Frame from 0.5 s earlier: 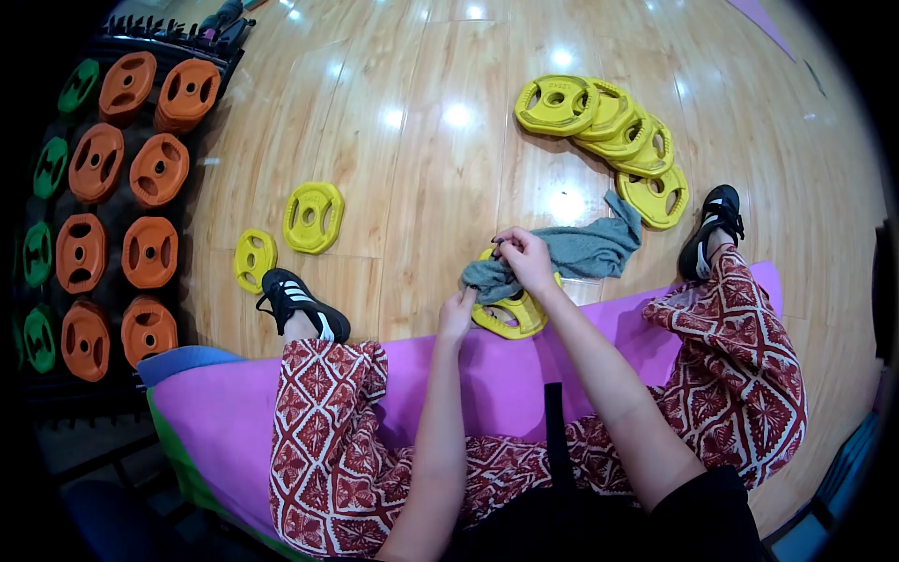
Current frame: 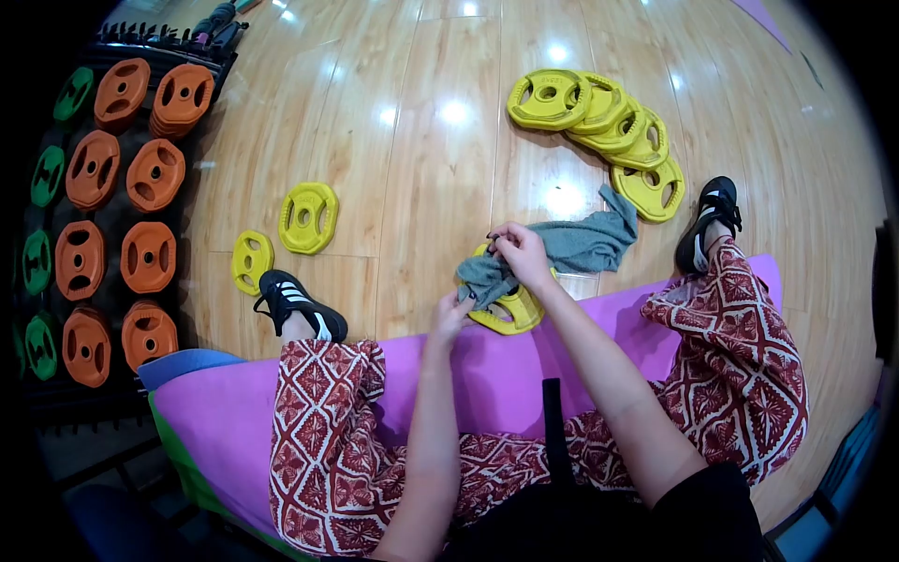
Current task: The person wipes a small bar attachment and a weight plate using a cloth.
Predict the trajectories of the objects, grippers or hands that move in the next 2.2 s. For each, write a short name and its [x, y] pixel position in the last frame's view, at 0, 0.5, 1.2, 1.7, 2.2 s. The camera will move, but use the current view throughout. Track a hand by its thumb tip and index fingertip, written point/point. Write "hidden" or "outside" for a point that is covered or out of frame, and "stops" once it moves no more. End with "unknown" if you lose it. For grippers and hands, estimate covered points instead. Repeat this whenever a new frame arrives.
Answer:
grey cloth: [558, 247] [558, 247] [559, 245] [554, 246] [580, 239]
left hand: [471, 294]/[476, 290] [465, 279]/[466, 296] [470, 292]/[471, 291] [443, 276]/[464, 286] [447, 278]/[462, 293]
right hand: [497, 239]/[492, 237] [495, 242]/[491, 239] [495, 243]/[493, 239] [472, 297]/[481, 255] [507, 242]/[518, 221]

